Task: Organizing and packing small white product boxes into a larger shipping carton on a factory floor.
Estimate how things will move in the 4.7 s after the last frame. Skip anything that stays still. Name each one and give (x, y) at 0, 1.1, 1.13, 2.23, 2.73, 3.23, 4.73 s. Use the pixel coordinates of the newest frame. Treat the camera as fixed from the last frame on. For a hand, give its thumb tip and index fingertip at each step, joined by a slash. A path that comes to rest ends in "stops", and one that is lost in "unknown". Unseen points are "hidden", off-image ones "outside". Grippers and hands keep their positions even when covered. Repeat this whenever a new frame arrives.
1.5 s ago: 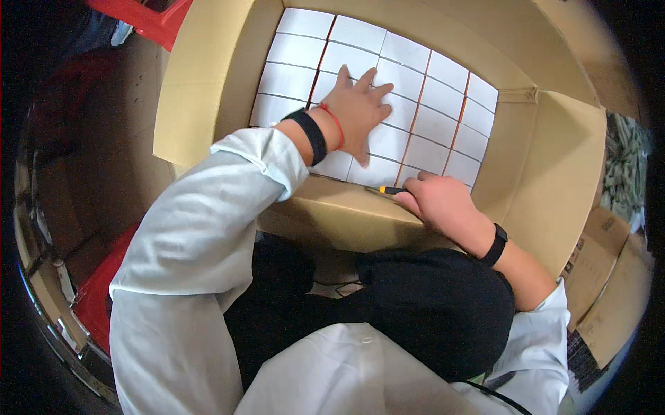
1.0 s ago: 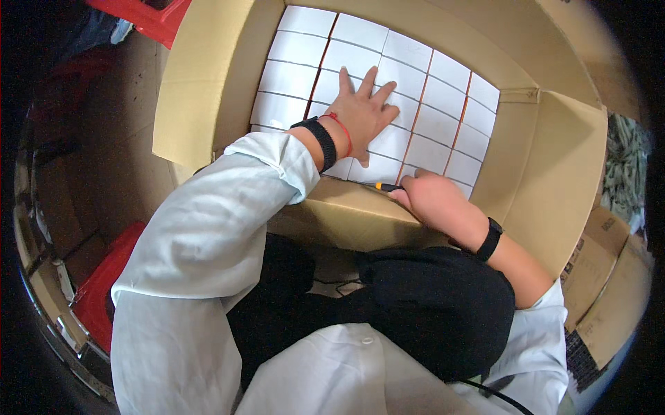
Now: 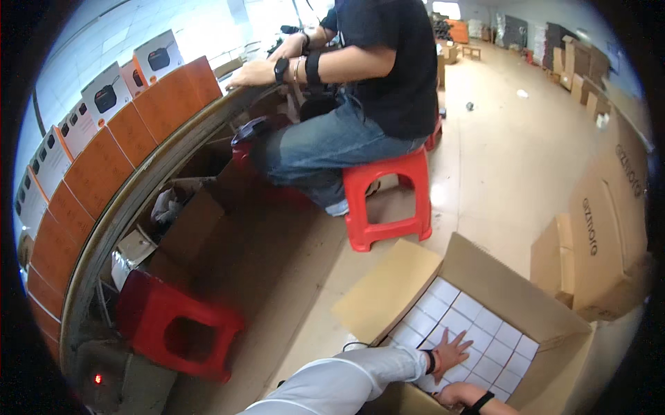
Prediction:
yellow and black utility knife: (435, 394) (444, 396) (444, 397) (441, 393) (455, 403) (472, 412) (465, 411)
left hand: (433, 385)/(468, 355) (439, 381)/(468, 350) (438, 381)/(467, 350) (440, 380)/(467, 349) (441, 380)/(468, 350) (450, 396)/(462, 394) (450, 394)/(457, 397)
right hand: (431, 399)/(435, 404) (445, 398)/(455, 400) (444, 399)/(454, 400) (441, 397)/(454, 406) (456, 404)/(463, 412) (474, 414)/outside (466, 413)/outside

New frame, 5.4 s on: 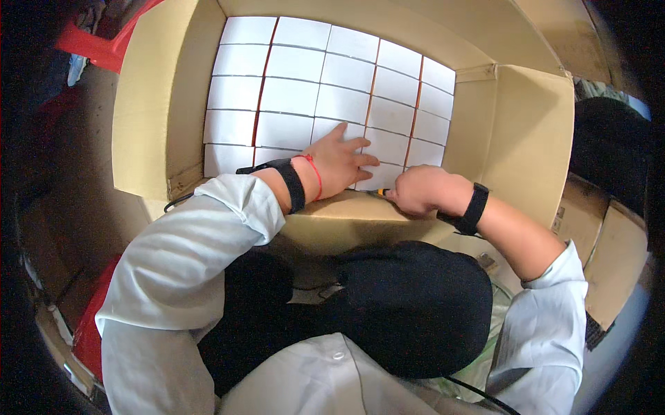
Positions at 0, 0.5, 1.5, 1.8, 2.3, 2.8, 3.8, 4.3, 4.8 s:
yellow and black utility knife: (386, 193) (391, 196) (420, 180) (408, 170) (400, 166) (414, 140) (413, 125) (405, 119) (424, 110)
left hand: (354, 180)/(367, 178) (357, 183)/(369, 178) (343, 176)/(362, 170) (348, 170)/(372, 155) (350, 166)/(371, 153) (346, 155)/(374, 132) (339, 141)/(360, 120) (322, 131)/(328, 107) (352, 107)/(380, 83)
right hand: (384, 201)/(407, 204) (389, 204)/(410, 205) (426, 188)/(436, 188) (412, 176)/(417, 177) (404, 171)/(413, 173) (418, 147)/(420, 144) (416, 126)/(421, 131) (410, 122)/(409, 129) (432, 113)/(427, 121)

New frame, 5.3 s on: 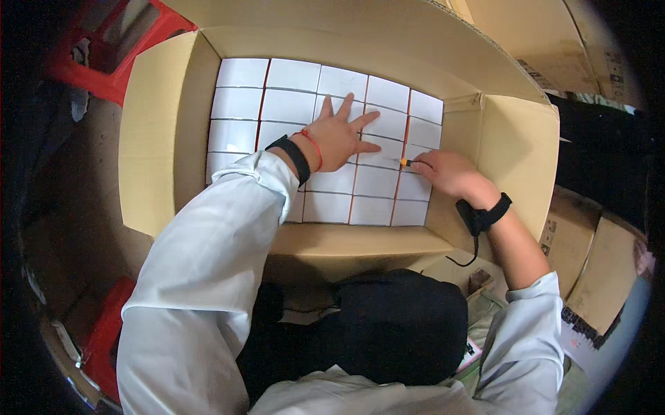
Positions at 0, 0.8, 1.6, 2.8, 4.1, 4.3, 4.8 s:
yellow and black utility knife: (408, 163) (401, 138) (408, 112) hidden (449, 123) (444, 120) (438, 122)
left hand: (344, 151)/(373, 144) (335, 144)/(367, 123) (343, 140)/(367, 114) (343, 142)/(364, 117) (340, 194)/(343, 158) (337, 168)/(342, 137) (316, 187)/(344, 160)
right hand: (416, 164)/(419, 164) (410, 138)/(417, 144) (417, 118)/(422, 126) (409, 115)/(417, 118) (449, 136)/(452, 145) (448, 125)/(448, 128) (453, 121)/(450, 120)

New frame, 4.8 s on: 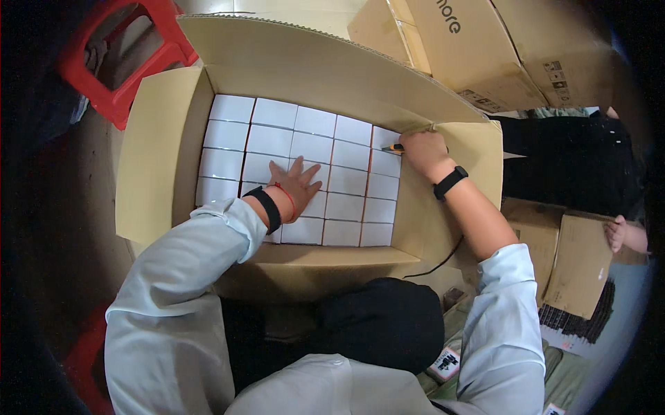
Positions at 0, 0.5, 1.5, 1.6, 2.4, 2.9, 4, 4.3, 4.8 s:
yellow and black utility knife: (398, 149) (394, 148) (408, 154) (407, 155) (393, 175) (402, 174) (392, 174) stops
right hand: (411, 148)/(408, 148) (407, 149)/(405, 148) (419, 161)/(419, 162) (420, 162)/(419, 162) (407, 178)/(406, 175) (414, 181)/(415, 178) (407, 178)/(405, 174) stops

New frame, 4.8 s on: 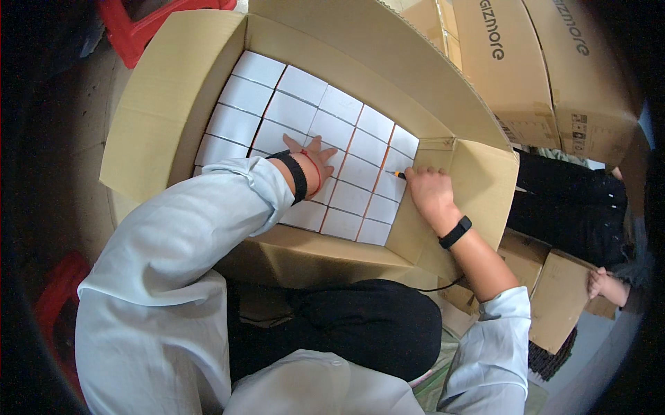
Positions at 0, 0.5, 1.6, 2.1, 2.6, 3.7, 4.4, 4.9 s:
yellow and black utility knife: (401, 175) (400, 176) (397, 199) (405, 206) (391, 221) (381, 242) stops
right hand: (415, 183)/(414, 178) (411, 186)/(411, 181) (411, 205)/(411, 204) (416, 216)/(417, 213) (405, 226)/(404, 224) (397, 246)/(395, 244) (392, 245)/(393, 242) (377, 248)/(392, 254)

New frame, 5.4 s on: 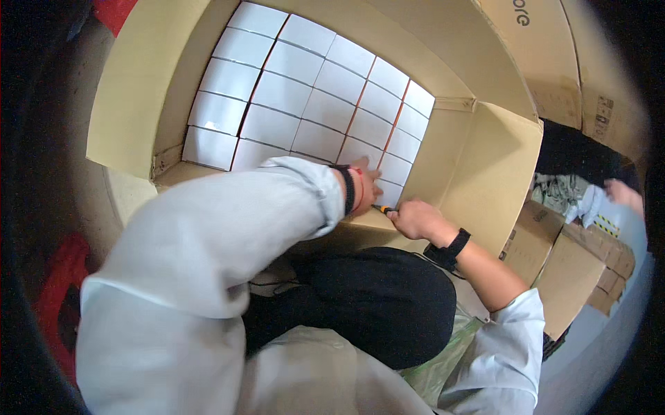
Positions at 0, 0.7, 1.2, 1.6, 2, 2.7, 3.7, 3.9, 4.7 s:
yellow and black utility knife: (388, 211) (392, 212) (397, 215) (394, 213) (390, 212) (387, 209) (396, 211) (411, 204) hidden
left hand: (360, 206)/(365, 201) (362, 194)/(369, 192) (361, 193)/(369, 192) (362, 194)/(369, 192) (364, 192)/(372, 190) (363, 193)/(372, 191) (365, 193)/(369, 192) (368, 189)/(373, 184) (35, 202)/(39, 175)
right hand: (388, 213)/(402, 220) (397, 218)/(407, 225) (401, 218)/(414, 222) (397, 217)/(411, 218) (394, 216)/(406, 221) (390, 214)/(402, 221) (406, 224)/(408, 223) (426, 216)/(433, 221) (451, 298)/(441, 300)

